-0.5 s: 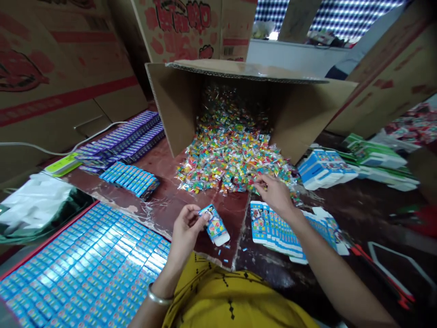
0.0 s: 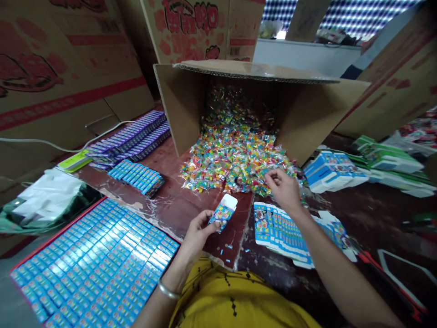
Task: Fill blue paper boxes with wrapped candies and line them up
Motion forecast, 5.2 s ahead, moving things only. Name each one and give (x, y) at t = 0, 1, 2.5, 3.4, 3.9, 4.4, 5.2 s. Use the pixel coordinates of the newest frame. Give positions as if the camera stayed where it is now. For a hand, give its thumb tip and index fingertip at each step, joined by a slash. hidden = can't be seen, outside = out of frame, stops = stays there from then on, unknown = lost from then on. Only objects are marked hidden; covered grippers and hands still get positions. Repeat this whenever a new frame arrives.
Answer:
small blue paper box: (223, 213) (233, 224) (228, 223) (225, 227) (221, 216) (155, 187) (158, 188)
left hand: (222, 222)/(220, 217) (233, 226)/(227, 210) (228, 221)/(216, 212) (225, 224)/(219, 207) (217, 219)/(214, 213) (155, 190)/(150, 186) (257, 238)/(249, 218)
right hand: (266, 177)/(265, 179) (229, 204)/(229, 213) (227, 209)/(230, 204) (224, 210)/(224, 213) (219, 228)/(215, 198) (247, 213)/(248, 190) (262, 200)/(263, 201)

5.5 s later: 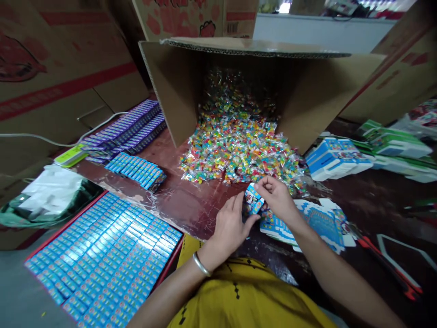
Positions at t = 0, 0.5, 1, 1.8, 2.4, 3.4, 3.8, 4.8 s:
small blue paper box: (255, 200) (233, 219) (223, 205) (222, 218) (217, 220) (213, 223) (182, 209) (205, 206)
left hand: (259, 217)/(247, 192) (236, 226)/(244, 217) (224, 207)/(226, 202) (220, 219)/(219, 204) (216, 219)/(209, 203) (210, 217)/(204, 209) (189, 216)/(186, 205) (209, 212)/(207, 201)
right hand: (255, 184)/(257, 189) (238, 222)/(238, 216) (230, 202)/(234, 204) (225, 204)/(227, 206) (216, 203)/(221, 202) (212, 199)/(212, 198) (200, 182)/(196, 174) (206, 192)/(204, 195)

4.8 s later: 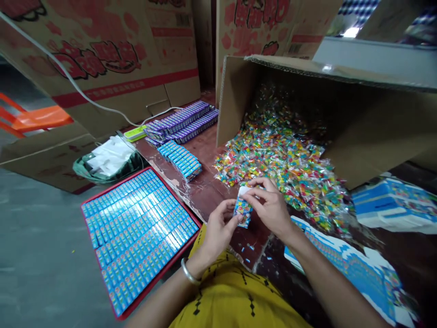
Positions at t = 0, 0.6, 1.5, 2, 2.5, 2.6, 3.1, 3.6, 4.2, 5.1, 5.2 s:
small blue paper box: (243, 209) (246, 218) (245, 223) (233, 207) (198, 171) (198, 172) stops
small blue paper box: hidden hidden hidden (296, 238) (296, 238) (296, 238) (304, 235) (294, 214) (256, 217) (251, 222) (247, 223)
left hand: (245, 216)/(243, 205) (249, 225)/(243, 207) (245, 224)/(243, 203) (229, 205)/(226, 203) (199, 175)/(193, 169) (214, 183)/(206, 174) (292, 253)/(284, 223) (284, 232)/(278, 206) (254, 220)/(259, 220) (246, 221)/(245, 207) (245, 223)/(245, 210)
right hand: (246, 196)/(243, 198) (248, 209)/(250, 210) (247, 208)/(248, 209) (235, 227)/(238, 191) (291, 212)/(290, 199) (303, 215)/(298, 210) (302, 219)/(299, 217) (291, 206)/(287, 210) (263, 222)/(262, 213) (253, 211)/(252, 207) (252, 212)/(252, 212)

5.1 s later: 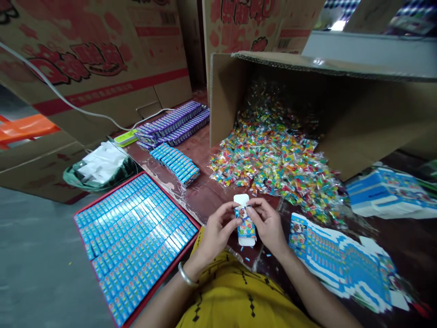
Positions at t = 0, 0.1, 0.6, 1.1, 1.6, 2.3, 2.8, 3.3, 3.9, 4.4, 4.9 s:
small blue paper box: (244, 221) (241, 223) (234, 226) (235, 228) (222, 215) (227, 205) (232, 204) (239, 210) (241, 216) (242, 219) (235, 213)
left hand: (242, 220)/(241, 206) (241, 221)/(240, 209) (237, 221)/(230, 206) (237, 221)/(235, 205) (217, 208)/(207, 206) (230, 215)/(229, 207) (236, 214)/(229, 200) (245, 221)/(237, 197) (241, 216)/(231, 202) (242, 222)/(238, 203) (236, 212)/(230, 197)
right hand: (249, 209)/(248, 205) (248, 210)/(248, 210) (239, 212)/(243, 210) (241, 207)/(242, 213) (232, 188)/(225, 182) (239, 181)/(240, 180) (236, 192)/(234, 194) (244, 204)/(240, 197) (242, 205)/(244, 199) (242, 203)/(245, 205) (237, 228)/(234, 196)

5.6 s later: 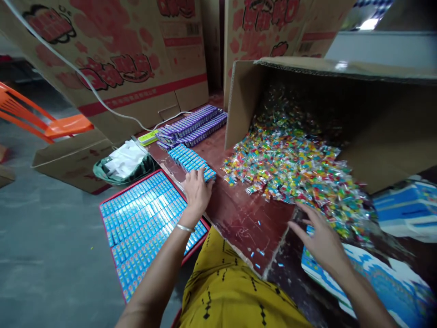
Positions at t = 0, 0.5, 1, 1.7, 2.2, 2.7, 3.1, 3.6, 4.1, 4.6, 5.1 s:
small blue paper box: (316, 242) (315, 243) (311, 225) (280, 239) (269, 221) (270, 223) (267, 228) (265, 230) (261, 228) (264, 223) (263, 217)
left hand: (213, 181)/(207, 171) (323, 274)/(306, 239) (314, 250)/(301, 215) (282, 256)/(290, 239) (268, 224)/(270, 222) (265, 225)/(262, 205) (263, 224)/(258, 211) (262, 227)/(257, 210) (261, 224)/(260, 209) (257, 222)/(248, 208) (260, 226)/(262, 215)
right hand: (295, 222)/(298, 203) (321, 225)/(316, 225) (317, 212)/(317, 217) (287, 257)/(282, 252) (273, 223)/(273, 226) (271, 217)/(271, 205) (272, 214)/(272, 213) (266, 214)/(269, 214) (261, 234)/(262, 211) (292, 211)/(296, 196) (311, 195)/(307, 189)

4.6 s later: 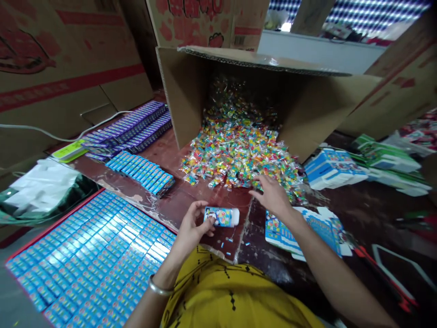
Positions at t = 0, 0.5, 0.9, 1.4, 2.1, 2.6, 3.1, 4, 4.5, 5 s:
small blue paper box: (221, 217) (221, 211) (230, 215) (227, 214) (225, 218) (226, 223) (220, 214) (170, 189) stops
small blue paper box: (272, 228) (272, 228) (272, 228) (272, 228) (272, 228) (272, 228) (272, 228) (272, 228) (275, 217) (279, 217)
wrapped candy: hidden (256, 176) (232, 198) hidden hidden hidden hidden hidden hidden hidden
left hand: (217, 217)/(209, 205) (222, 220)/(223, 208) (231, 224)/(233, 211) (230, 220)/(224, 204) (225, 218)/(216, 203) (227, 223)/(224, 200) (220, 214)/(215, 201) (244, 226)/(232, 207) (272, 239)/(264, 211) (277, 237)/(264, 206)
right hand: (248, 196)/(249, 181) (258, 178)/(256, 173) (231, 196)/(234, 200) (231, 208)/(228, 202) (224, 205)/(229, 202) (228, 203)/(232, 208) (222, 232)/(219, 197) (278, 201)/(273, 201) (273, 206)/(270, 201) (275, 196)/(279, 199)

